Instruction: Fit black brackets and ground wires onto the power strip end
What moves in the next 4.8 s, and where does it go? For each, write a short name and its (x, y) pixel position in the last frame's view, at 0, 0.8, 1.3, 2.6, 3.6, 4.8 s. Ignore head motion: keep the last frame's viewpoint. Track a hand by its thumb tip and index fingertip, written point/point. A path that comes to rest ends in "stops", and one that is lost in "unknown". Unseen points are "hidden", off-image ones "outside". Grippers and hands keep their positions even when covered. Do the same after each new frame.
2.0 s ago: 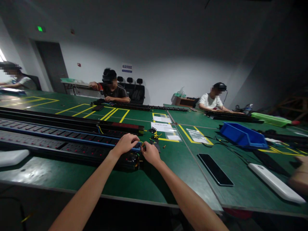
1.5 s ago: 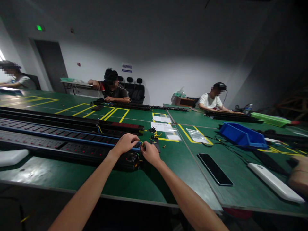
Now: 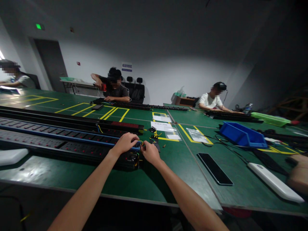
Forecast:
right hand: (142, 146)/(143, 147) (142, 146)/(143, 147) (142, 146)/(143, 147) (142, 147)/(143, 148) (144, 139)/(143, 146) (144, 142)/(141, 142)

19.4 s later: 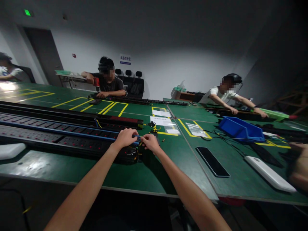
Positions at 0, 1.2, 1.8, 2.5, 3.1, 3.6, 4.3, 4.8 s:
yellow-green ground wire: (140, 141) (140, 141) (140, 141) (139, 140) (139, 138) (136, 135) (141, 139) (140, 141)
left hand: (137, 137)/(137, 136) (135, 137)/(137, 136) (136, 137)/(138, 136) (136, 137)/(138, 136) (130, 129)/(134, 131) (131, 132)/(134, 133) (138, 138)/(138, 137) (139, 142)/(137, 139)
right hand: (141, 138)/(140, 141) (140, 139)/(141, 141) (141, 139)/(141, 141) (142, 139)/(140, 136) (140, 139)/(138, 135) (139, 138)/(137, 139) (142, 137)/(144, 143) (139, 138)/(141, 141)

